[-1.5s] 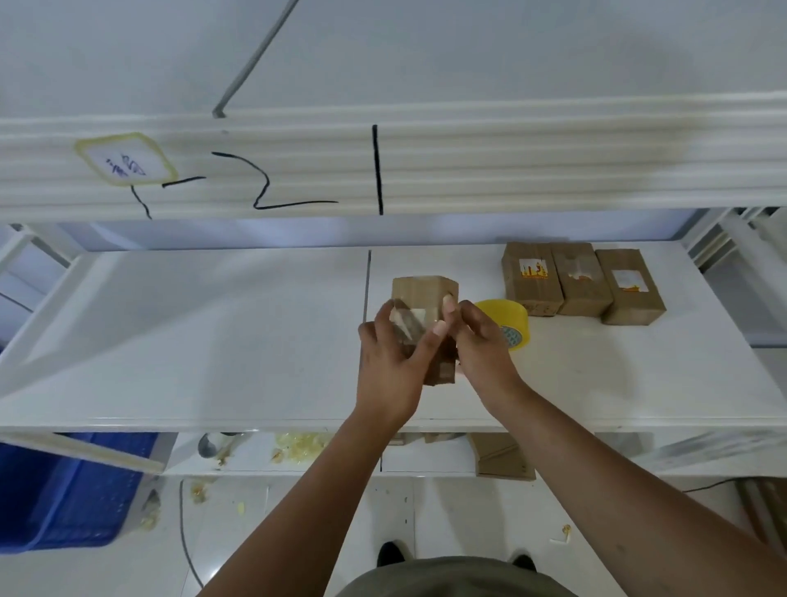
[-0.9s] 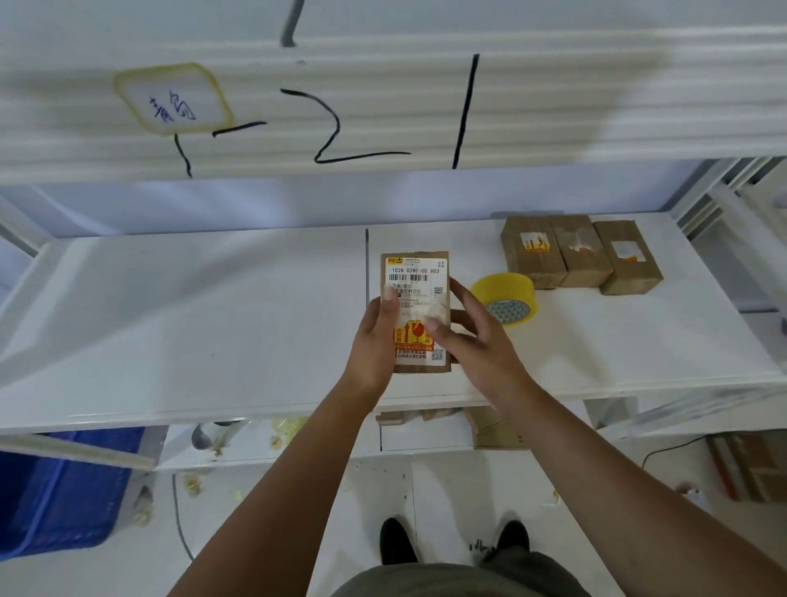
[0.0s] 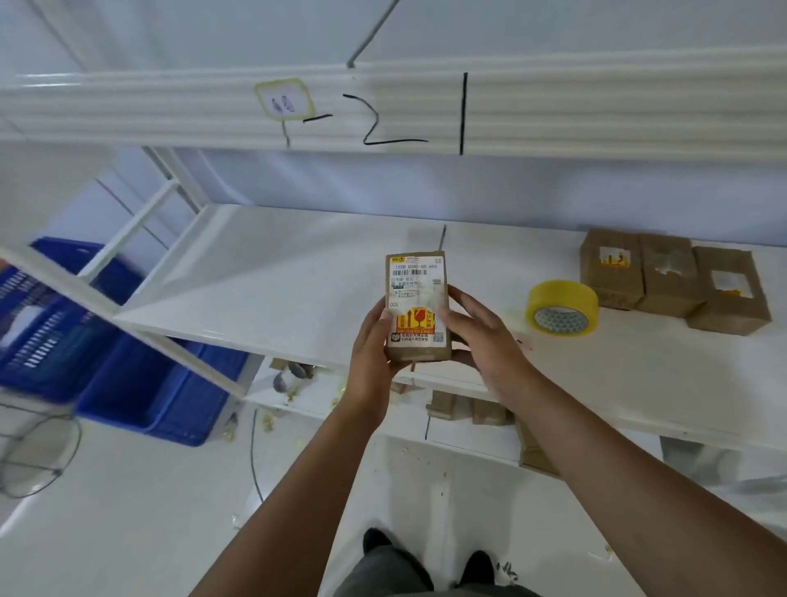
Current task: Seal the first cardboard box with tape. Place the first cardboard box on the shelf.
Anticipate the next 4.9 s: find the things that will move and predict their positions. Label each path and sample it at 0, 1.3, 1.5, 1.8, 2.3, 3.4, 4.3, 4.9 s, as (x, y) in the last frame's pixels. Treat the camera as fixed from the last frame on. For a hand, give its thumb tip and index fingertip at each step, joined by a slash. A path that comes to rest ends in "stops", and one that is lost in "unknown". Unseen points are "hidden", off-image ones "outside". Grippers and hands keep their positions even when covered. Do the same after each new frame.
cardboard box with shipping label: (417, 306) (213, 269) (199, 263) (177, 252) (175, 244) (205, 230) stops
left hand: (391, 318)/(400, 301) (163, 273)/(184, 265) (150, 264)/(172, 260) (127, 248)/(148, 248) (133, 237)/(148, 243) (171, 237)/(181, 233) (278, 284)/(285, 278) (472, 356)/(488, 358)
right hand: (437, 305)/(436, 284) (200, 272)/(210, 255) (188, 263)/(201, 250) (164, 249)/(180, 239) (146, 254)/(171, 243) (186, 237)/(195, 230) (291, 290)/(301, 270) (509, 373)/(507, 353)

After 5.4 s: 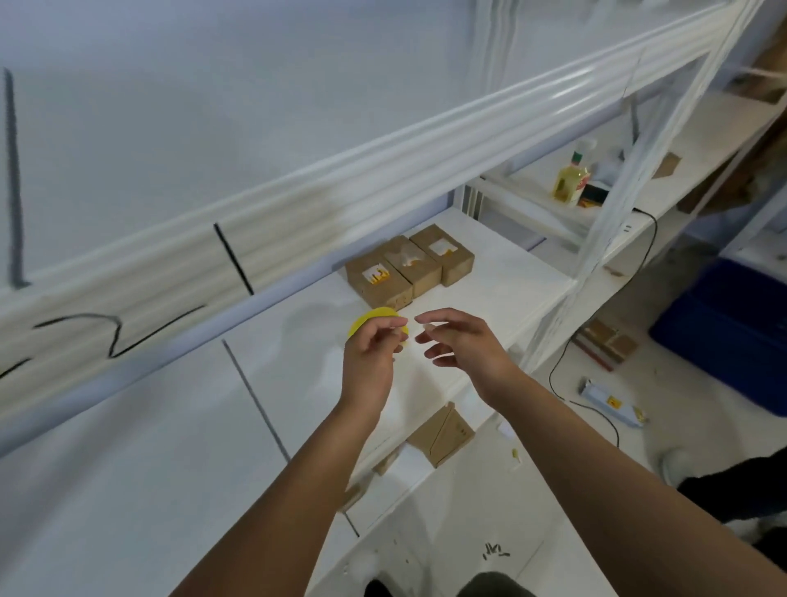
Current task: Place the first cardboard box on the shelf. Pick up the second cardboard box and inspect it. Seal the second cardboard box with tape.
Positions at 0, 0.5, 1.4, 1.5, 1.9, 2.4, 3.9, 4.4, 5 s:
cardboard box with small orange sticker: (379, 282) (379, 282) (371, 266) (368, 261) (330, 303) (315, 382) (315, 407) stops
yellow tape roll: (373, 322) (373, 322) (373, 322) (373, 322) (373, 322) (373, 322) (373, 322) (380, 337) (380, 315)
left hand: (394, 333)/(405, 326) (374, 284)/(383, 274) (365, 278)/(360, 272) (361, 272)/(355, 265) (324, 315)/(315, 315) (298, 380)/(294, 379) (301, 355)/(289, 341) (369, 348)/(364, 349) (335, 337)/(347, 334)
right hand: (432, 329)/(418, 324) (418, 292)/(408, 282) (385, 274)/(386, 264) (382, 265)/(390, 251) (350, 307)/(350, 282) (305, 347)/(309, 352) (356, 336)/(348, 329) (377, 329)/(384, 325) (380, 312)/(379, 301)

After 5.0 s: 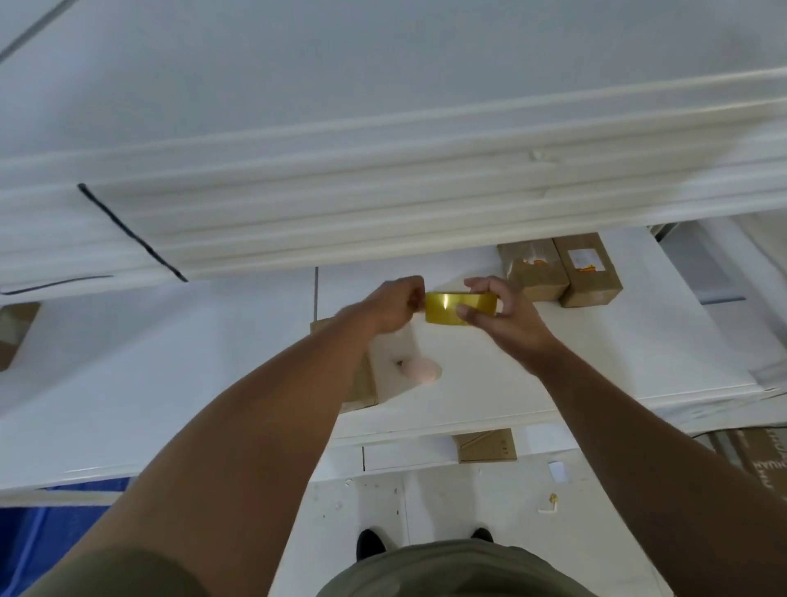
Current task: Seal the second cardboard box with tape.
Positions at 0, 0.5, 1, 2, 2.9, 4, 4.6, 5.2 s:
cardboard box with small orange sticker: (354, 370) (354, 370) (354, 370) (341, 354) (354, 332) (340, 342) (336, 347) (319, 342)
yellow tape roll: (460, 308) (411, 315) (412, 335) (405, 340) (431, 329) (408, 332) stops
small pink box cutter: (419, 368) (419, 368) (419, 368) (419, 368) (419, 368) (392, 324) (409, 377) hidden
left hand: (406, 305)/(419, 308) (349, 330)/(343, 327) (289, 348)/(283, 360) (386, 373)/(326, 332) (387, 359)/(359, 310) (371, 375)/(345, 321) (369, 381)/(341, 328) (368, 382)/(325, 331)
right hand: (458, 307)/(466, 293) (411, 302)/(431, 309) (384, 308)/(421, 314) (382, 321)/(413, 316) (429, 293)/(441, 277) (380, 326)/(392, 335) (402, 376)/(426, 380) (336, 315)/(355, 333)

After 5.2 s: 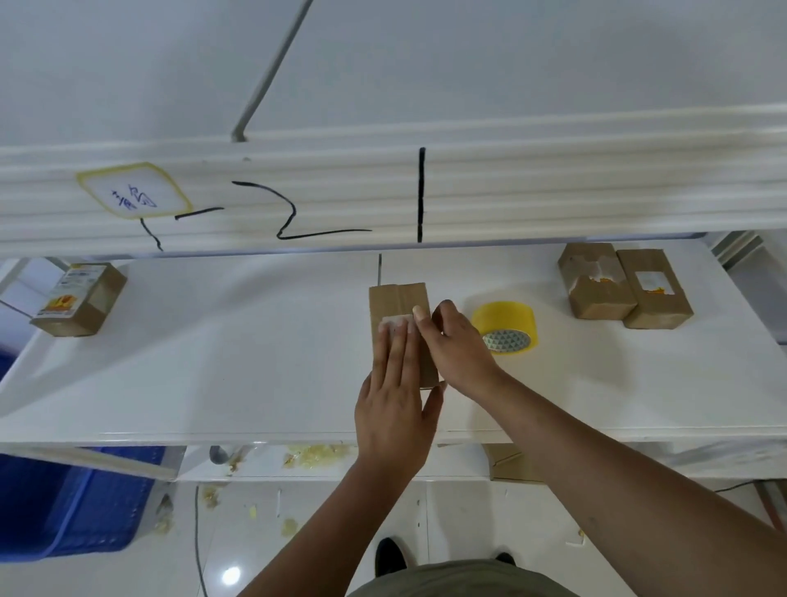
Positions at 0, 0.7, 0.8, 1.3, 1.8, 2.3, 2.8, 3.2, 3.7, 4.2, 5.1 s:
cardboard box with small orange sticker: (403, 334) (422, 346) (426, 346) (421, 342) (416, 349) (419, 354) (419, 354) (419, 354) (419, 354) (419, 354) (415, 333)
yellow tape roll: (504, 327) (504, 327) (504, 327) (504, 327) (504, 327) (504, 327) (515, 325) (550, 303) (479, 310) (492, 338) (492, 341)
left hand: (443, 377)/(407, 324) (412, 316)/(410, 306) (415, 315)/(413, 305) (406, 331)/(391, 313) (395, 336)/(393, 333) (429, 308)/(435, 284) (467, 325)/(470, 332) (481, 314)/(494, 308) (398, 316)/(397, 314) (372, 337)/(374, 341) (440, 363)/(379, 335)
right hand: (416, 311)/(430, 330) (427, 305)/(449, 337) (433, 305)/(453, 340) (427, 318)/(450, 340) (420, 354)/(427, 330) (484, 293)/(502, 275) (494, 315)/(511, 317) (528, 299)/(544, 305) (478, 284)/(491, 305) (450, 319)/(486, 326) (446, 316)/(487, 328)

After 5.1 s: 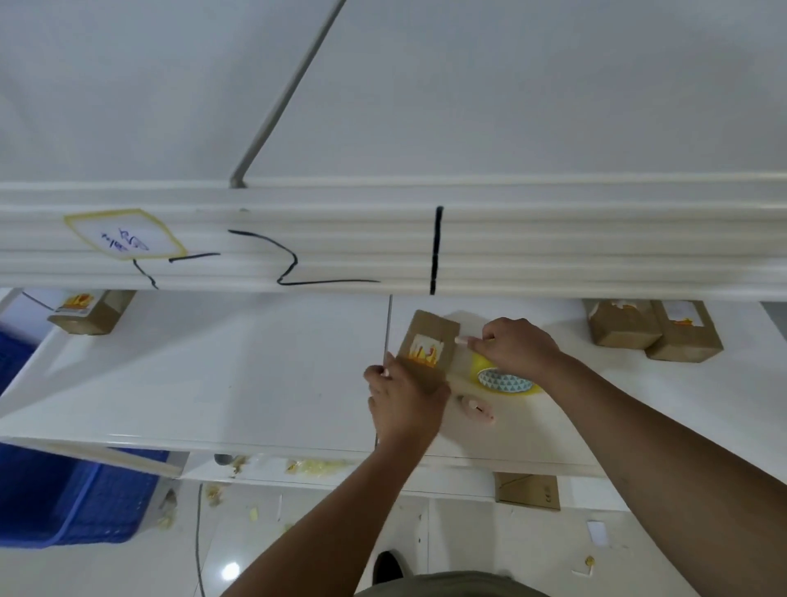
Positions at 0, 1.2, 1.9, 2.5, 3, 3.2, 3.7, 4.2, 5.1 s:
cardboard box with small orange sticker: (424, 352) (436, 338) (446, 336) (429, 320) (462, 326) (468, 325) (434, 313) (427, 334) (437, 367)
yellow tape roll: (504, 373) (498, 373) (502, 372) (497, 398) (508, 362) (513, 368) (509, 341) (502, 387) (514, 386)
left hand: (448, 386)/(387, 352) (407, 347)/(423, 351) (443, 351)/(428, 343) (403, 321)/(401, 328) (432, 326)/(458, 351) (433, 319)/(454, 331) (450, 328)/(423, 308) (413, 345)/(408, 353) (433, 337)/(452, 354)
right hand: (458, 337)/(500, 352) (483, 325)/(520, 358) (487, 338)/(528, 365) (483, 342)/(512, 383) (495, 321)/(529, 361) (500, 318)/(533, 358) (515, 306)/(503, 348) (474, 333)/(509, 377) (467, 357)/(520, 377)

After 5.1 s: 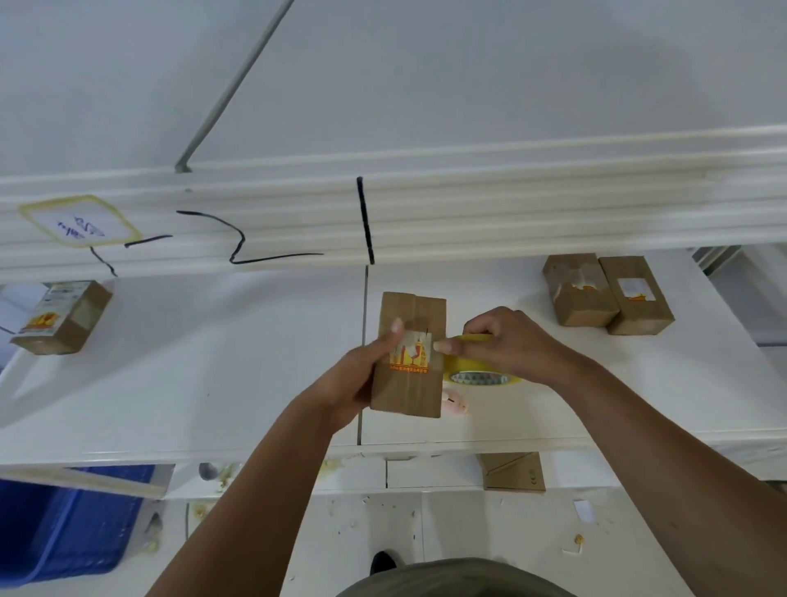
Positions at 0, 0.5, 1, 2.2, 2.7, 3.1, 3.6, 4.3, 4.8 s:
cardboard box with small orange sticker: (409, 354) (392, 349) (390, 349) (386, 355) (387, 357) (383, 353) (385, 350) (371, 371) (348, 389)
yellow tape roll: (480, 363) (524, 342) (498, 338) stops
small pink box cutter: (455, 401) (455, 401) (455, 401) (438, 374) (429, 362) (441, 396) (426, 396) hidden hidden
left hand: (403, 325)/(423, 341) (369, 324)/(388, 349) (376, 319)/(366, 340) (381, 344)/(368, 341) (381, 344)/(382, 348) (378, 341)/(374, 340) (374, 342)/(368, 325) (360, 352)/(357, 344) (336, 365)/(344, 350)
right hand: (436, 342)/(488, 356) (474, 322)/(527, 327) (470, 334)/(489, 317) (438, 373)/(451, 370) (432, 359)/(440, 360) (437, 388)/(450, 393) (408, 331)/(421, 349) (383, 349)/(410, 379) (360, 371)/(389, 400)

